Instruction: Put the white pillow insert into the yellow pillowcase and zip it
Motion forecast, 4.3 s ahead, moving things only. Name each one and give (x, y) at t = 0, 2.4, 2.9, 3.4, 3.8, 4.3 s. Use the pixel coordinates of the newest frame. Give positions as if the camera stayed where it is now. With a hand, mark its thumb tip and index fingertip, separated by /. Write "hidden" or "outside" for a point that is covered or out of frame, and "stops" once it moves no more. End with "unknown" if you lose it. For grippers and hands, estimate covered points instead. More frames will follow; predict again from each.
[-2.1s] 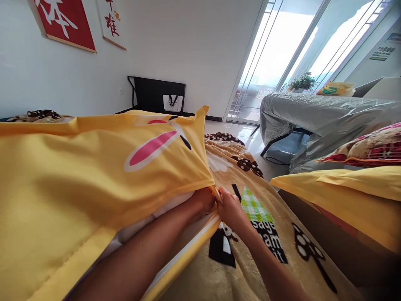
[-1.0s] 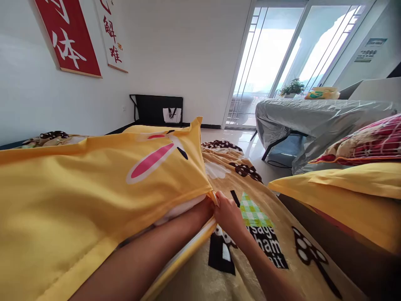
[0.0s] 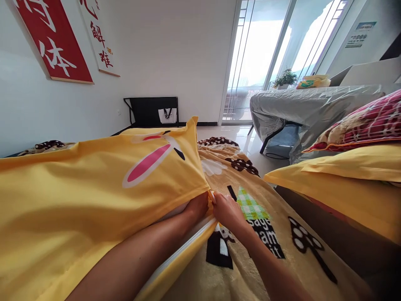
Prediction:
white pillow insert: (169, 214) hidden (158, 225) (161, 225) (171, 223) (173, 222)

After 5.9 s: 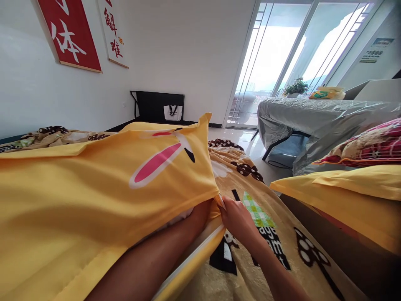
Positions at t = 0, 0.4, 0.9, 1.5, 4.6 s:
yellow rabbit-print pillowcase: (107, 196) (105, 196) (105, 195) (93, 194) (104, 224)
white pillow insert: (175, 221) (172, 221) (171, 217) (135, 227) (94, 182)
left hand: (210, 196)/(217, 192) (204, 195)/(215, 192) (224, 198)/(225, 198) (232, 221)/(233, 213) (88, 260)/(109, 240)
right hand: (222, 204)/(221, 210) (221, 204)/(220, 209) (219, 204)/(219, 208) (218, 202)/(214, 197) (212, 180)/(214, 172)

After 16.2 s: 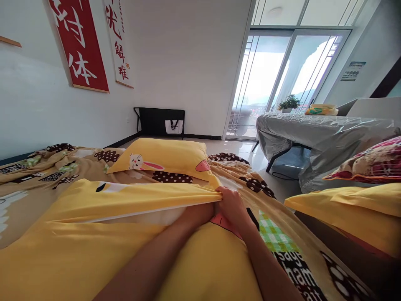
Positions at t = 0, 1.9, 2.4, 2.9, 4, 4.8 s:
yellow rabbit-print pillowcase: (122, 242) (132, 236) (133, 234) (130, 237) (124, 243) (127, 244)
white pillow insert: (147, 219) hidden (149, 218) (146, 220) (139, 222) (142, 221)
right hand: (224, 199)/(215, 194) (223, 196)/(214, 184) (225, 196)/(215, 190) (226, 197)/(217, 184) (226, 196)/(224, 197) (223, 196)/(217, 190)

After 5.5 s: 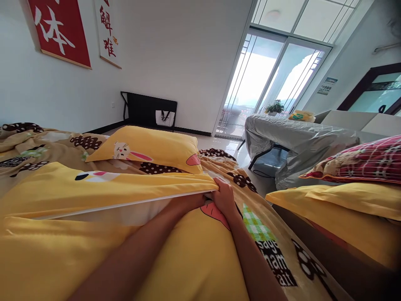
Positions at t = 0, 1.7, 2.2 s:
left hand: (211, 193)/(214, 187) (215, 196)/(222, 193) (214, 194)/(221, 188)
right hand: (215, 190)/(212, 190) (218, 190)/(211, 182) (219, 190)/(211, 181)

